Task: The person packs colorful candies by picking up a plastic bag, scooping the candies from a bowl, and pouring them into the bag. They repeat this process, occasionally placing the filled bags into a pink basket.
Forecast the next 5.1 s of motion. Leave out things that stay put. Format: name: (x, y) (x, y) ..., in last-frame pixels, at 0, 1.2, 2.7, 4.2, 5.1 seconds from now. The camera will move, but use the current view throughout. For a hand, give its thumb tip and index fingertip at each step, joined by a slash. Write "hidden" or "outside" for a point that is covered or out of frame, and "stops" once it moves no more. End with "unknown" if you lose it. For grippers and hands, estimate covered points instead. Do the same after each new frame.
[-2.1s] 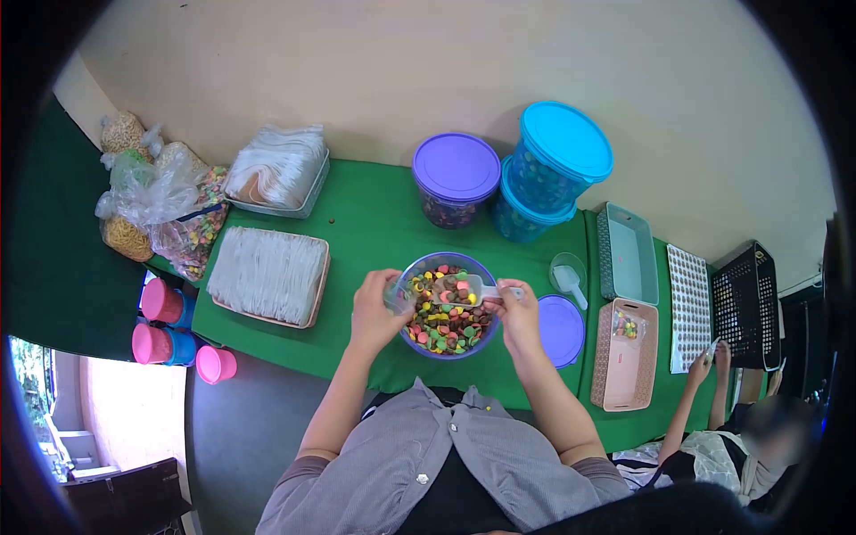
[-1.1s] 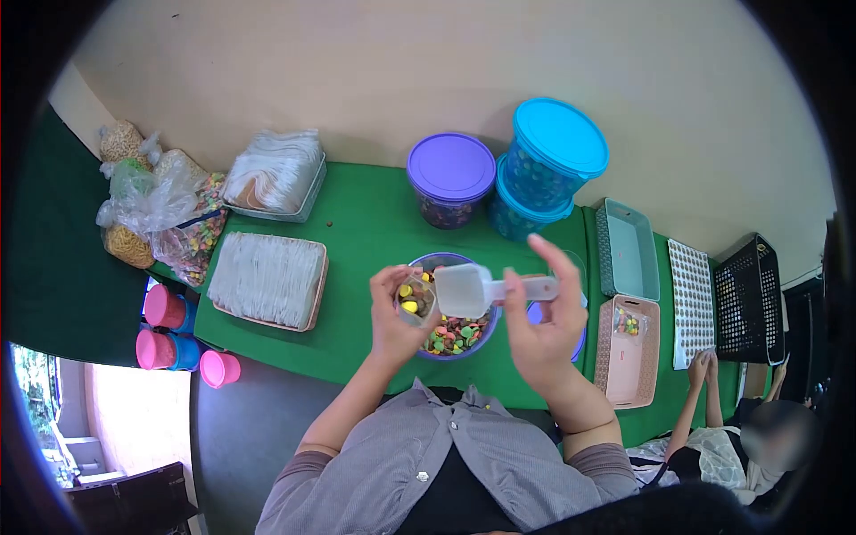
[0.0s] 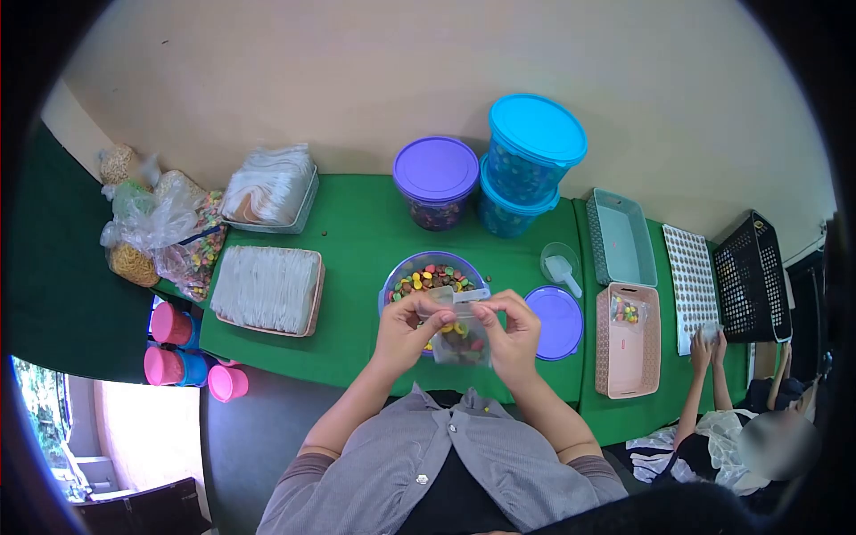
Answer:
clear plastic scoop: (452, 297) (452, 297) (452, 297) (447, 299) (474, 327)
clear zip bag: (460, 334) (657, 336) (617, 348) stops
clear zip bag: hidden hidden (329, 312) (351, 314) (361, 312)
left hand: (447, 316)/(446, 314) (553, 301)/(560, 292) (303, 311)/(273, 275) (385, 318)/(367, 302) (386, 311)/(371, 297)
right hand: (474, 313)/(473, 309) (675, 345)/(670, 340) (367, 332)/(365, 331) (456, 294)/(459, 278) (459, 322)/(482, 318)

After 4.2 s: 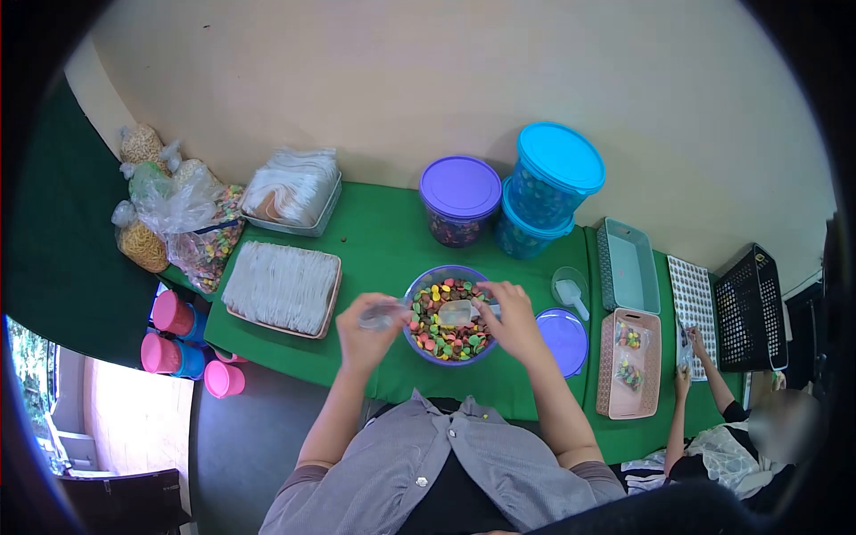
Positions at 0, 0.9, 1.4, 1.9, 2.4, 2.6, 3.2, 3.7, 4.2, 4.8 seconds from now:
clear plastic scoop: (464, 312) (486, 342) (476, 344) (472, 337) (464, 317) (461, 314) (462, 315) (475, 301) (480, 308) (475, 296)
clear zip bag: (380, 316) (385, 315) (383, 315) (377, 317) (377, 317) (372, 318) (376, 319) (416, 320) (427, 313) (384, 303)
left hand: (413, 323)/(397, 305) (411, 317)/(397, 302) (409, 314)/(394, 301) (402, 313)/(388, 300) (405, 313)/(391, 300) (398, 314)/(384, 302) (403, 317)/(387, 302) (436, 336)/(422, 297) (451, 325)/(428, 290) (403, 300)/(383, 289)
right hand: (481, 305)/(483, 290) (478, 333)/(500, 331) (475, 335)/(494, 339) (478, 332)/(484, 326) (465, 301)/(463, 302) (465, 299)/(465, 297) (475, 296)/(473, 297) (504, 274)/(503, 273) (487, 290)/(497, 278) (484, 281)/(485, 279)

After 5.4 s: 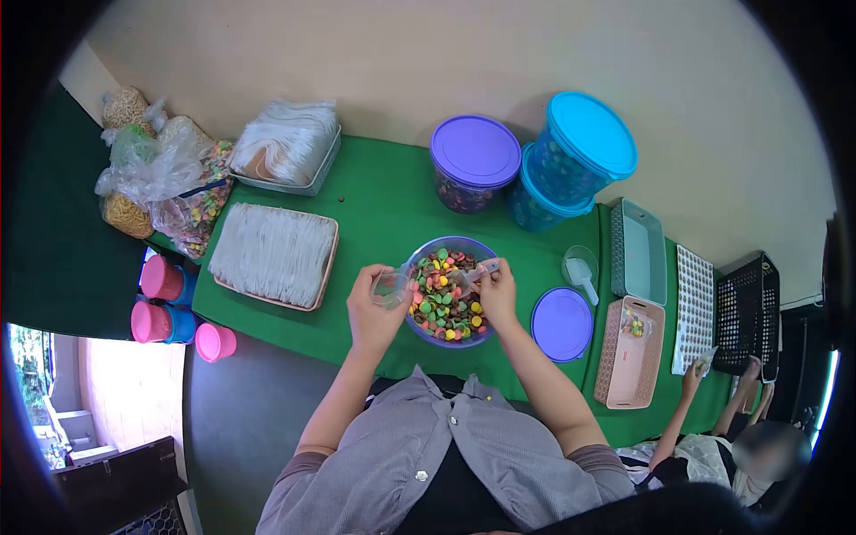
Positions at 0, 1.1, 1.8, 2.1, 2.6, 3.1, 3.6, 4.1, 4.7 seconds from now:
clear plastic scoop: (469, 277) (483, 280) (485, 289) (486, 285) (472, 310) (480, 309) (488, 308) stops
clear zip bag: (388, 289) (410, 305) (436, 312) (434, 311) (422, 300) (510, 357) (606, 381) (659, 399) (632, 398)
left hand: (412, 288)/(390, 273) (432, 317)/(411, 282) (460, 328)/(445, 282) (457, 327)/(442, 280) (389, 277)/(398, 251) (489, 315)/(482, 298) (580, 346)/(581, 346) (625, 367)/(626, 364) (607, 367)/(605, 365)
right hand: (481, 269)/(482, 267) (518, 260)/(513, 260) (516, 271)/(516, 262) (523, 267)/(519, 262) (488, 296)/(490, 289) (509, 323)/(510, 309) (588, 355)/(586, 352) (639, 378)/(633, 370) (615, 376)/(615, 371)

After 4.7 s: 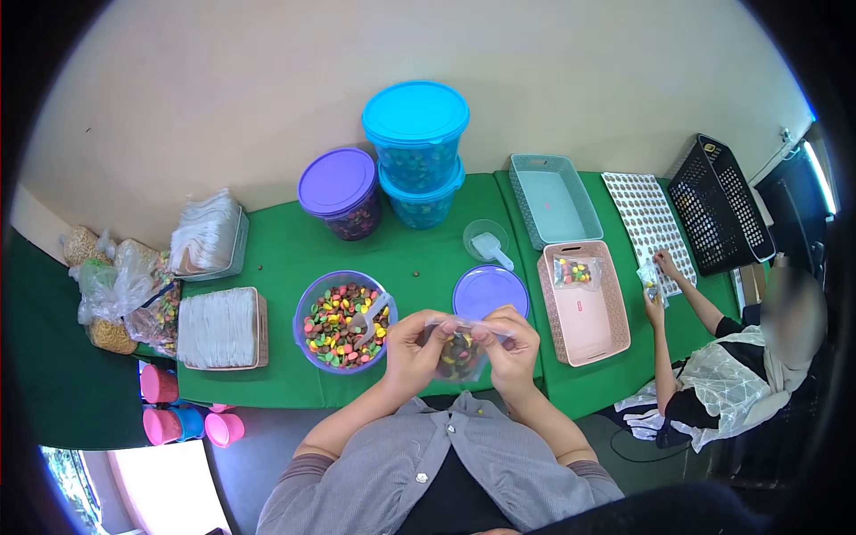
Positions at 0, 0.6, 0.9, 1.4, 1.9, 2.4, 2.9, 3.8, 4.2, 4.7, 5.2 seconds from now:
clear zip bag: (459, 352) (394, 306) (366, 326) (353, 343) (342, 349) (445, 351) (419, 377) (419, 377) (419, 377) (419, 377) hidden
clear zip bag: hidden hidden hidden hidden hidden hidden hidden (280, 290) (270, 324) (258, 340) (265, 368)
clear zip bag: hidden hidden hidden hidden hidden hidden hidden (243, 323) (228, 337) stops
left hand: (453, 327)/(458, 326) (410, 354)/(390, 284) (360, 336)/(360, 328) (324, 344)/(329, 340) (297, 334)/(320, 330) (249, 338)/(238, 331) (241, 340)/(240, 339) (222, 339)/(211, 339) (225, 325)/(195, 316) (262, 342)/(236, 315) (309, 368)/(273, 322)
right hand: (474, 334)/(474, 328) (394, 338)/(387, 309) (371, 322)/(373, 305) (334, 348)/(333, 336) (339, 334)/(331, 336) (575, 282)/(583, 271) (585, 309)/(606, 326) (284, 309)/(284, 308) (280, 340)/(282, 336) (286, 329)/(286, 317) (294, 363)/(298, 355)

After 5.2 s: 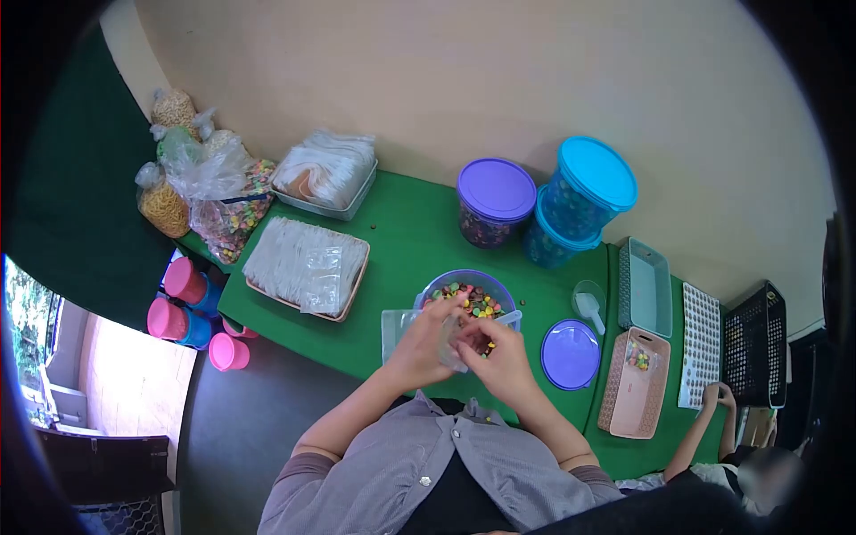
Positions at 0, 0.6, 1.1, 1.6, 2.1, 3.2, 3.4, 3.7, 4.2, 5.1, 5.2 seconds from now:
clear plastic scoop: (506, 318) (506, 318) (481, 325) (448, 291) (458, 317) (490, 309) (499, 304) (501, 305) (533, 281) (478, 312) (490, 305)
clear zip bag: (420, 338) (424, 334) (377, 305) (408, 318) (410, 319) (395, 316) (424, 320) (453, 319) (442, 309) (395, 290) (405, 294)
left hand: (465, 356)/(467, 300) (449, 333)/(431, 305) (404, 304)/(384, 276) (429, 312)/(407, 293) (433, 313)/(412, 294) (434, 321)/(431, 286) (465, 329)/(462, 291) (492, 332)/(485, 293) (470, 304)/(453, 288) (419, 287)/(399, 263) (426, 293)/(409, 266)
right hand: (459, 346)/(466, 340) (430, 376)/(436, 319) (496, 330)/(497, 318) (471, 300)/(463, 291) (469, 318)/(471, 315) (534, 293)/(519, 298) (548, 284)/(532, 289) (516, 287)/(520, 288) (573, 267)/(564, 268) (512, 289)/(503, 297) (529, 283)/(517, 290)

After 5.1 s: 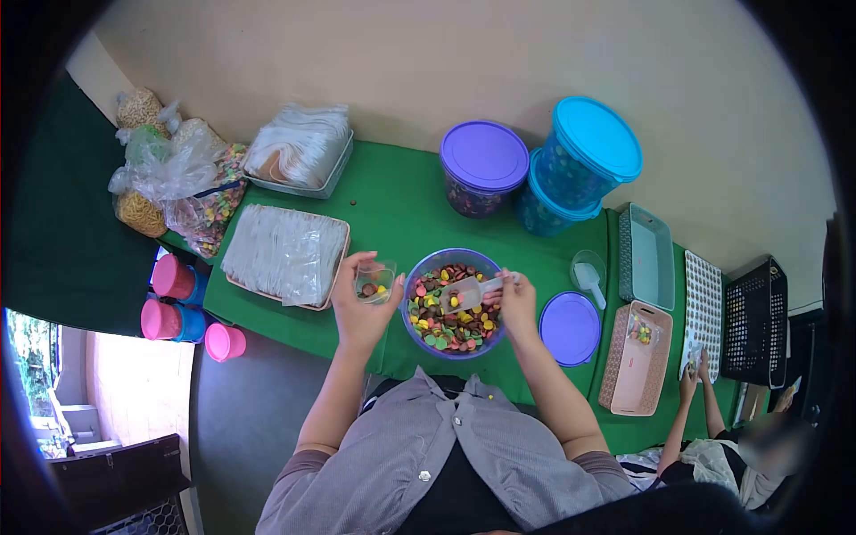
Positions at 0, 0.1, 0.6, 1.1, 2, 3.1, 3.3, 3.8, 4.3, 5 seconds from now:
clear plastic scoop: (469, 292) (483, 285) (500, 317) (483, 312) (471, 312) (471, 312) (471, 312) (471, 312) (471, 312) hidden
clear zip bag: (374, 282) (386, 285) (454, 308) (441, 303) (557, 355) (633, 369) stops
clear zip bag: (304, 269) (304, 269) (304, 269) (304, 269) (304, 269) (304, 269) (306, 262) (322, 287) (381, 287) (421, 296)
left hand: (399, 281)/(373, 257) (407, 287)/(385, 259) (479, 322)/(453, 279) (418, 282)/(427, 262) (584, 345)/(583, 343) (349, 274)/(337, 259) (327, 298)/(316, 279) (300, 322)/(306, 308) (350, 347)/(320, 273) (457, 334)/(468, 296)
right hand: (505, 270)/(496, 278) (524, 263)/(511, 271) (522, 323)/(528, 310) (500, 303)/(507, 295) (595, 349)/(593, 342) (639, 368)/(655, 386) (622, 319)/(650, 317) (450, 270)/(466, 235) (394, 286)/(392, 289) (456, 334)/(469, 310)

